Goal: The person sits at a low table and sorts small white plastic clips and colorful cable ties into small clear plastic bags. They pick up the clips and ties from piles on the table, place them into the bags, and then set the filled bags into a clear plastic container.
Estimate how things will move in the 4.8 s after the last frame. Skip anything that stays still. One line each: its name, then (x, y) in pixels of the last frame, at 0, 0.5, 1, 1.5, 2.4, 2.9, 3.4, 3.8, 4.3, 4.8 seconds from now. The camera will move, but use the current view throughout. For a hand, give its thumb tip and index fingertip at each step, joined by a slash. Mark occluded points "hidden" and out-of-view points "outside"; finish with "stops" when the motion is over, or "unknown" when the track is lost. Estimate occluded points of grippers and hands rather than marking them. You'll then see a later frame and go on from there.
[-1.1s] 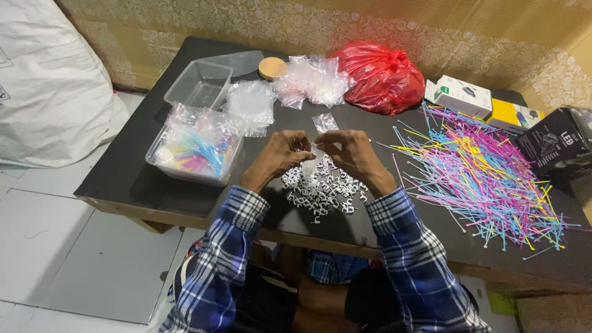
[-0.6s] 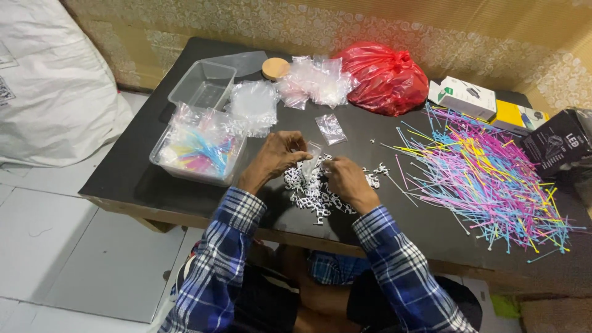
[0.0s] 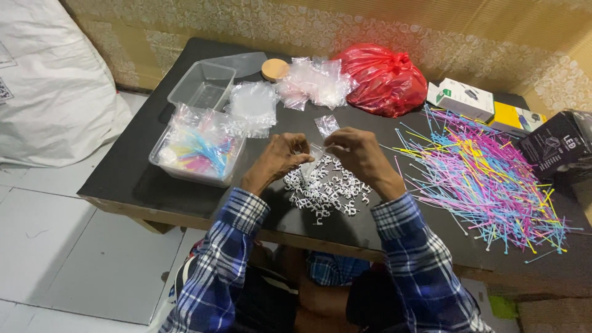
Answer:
small clear plastic bag of white clips: (312, 161) (311, 162) (313, 161) (316, 148) (316, 151) (310, 151) (309, 152) (298, 144) (273, 136) (201, 125)
left hand: (313, 162)/(310, 158) (312, 162)/(315, 156) (315, 155)/(311, 150) (318, 158)/(309, 141) (316, 165)/(314, 158) (314, 165)/(308, 162) (315, 162)/(311, 161) (305, 154)/(301, 157) (284, 151)/(279, 150) (199, 140)/(181, 132)
right hand: (328, 150)/(321, 145) (318, 152)/(317, 145) (317, 166)/(327, 152) (323, 160)/(322, 155) (319, 163)/(320, 148) (319, 165)/(319, 153) (319, 166)/(322, 153) (316, 159)/(320, 149) (289, 152)/(289, 143) (214, 117)/(225, 111)

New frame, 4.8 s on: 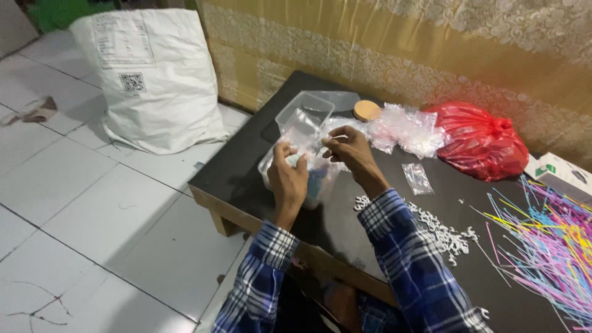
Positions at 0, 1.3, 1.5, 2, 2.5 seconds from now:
left hand: (303, 157)/(289, 146) (361, 183)/(366, 177) (370, 191)/(375, 183) (365, 193)/(369, 187) (356, 182)/(356, 165)
right hand: (322, 140)/(329, 135) (362, 161)/(361, 159) (370, 176)/(371, 170) (367, 187)/(365, 178) (355, 163)/(358, 145)

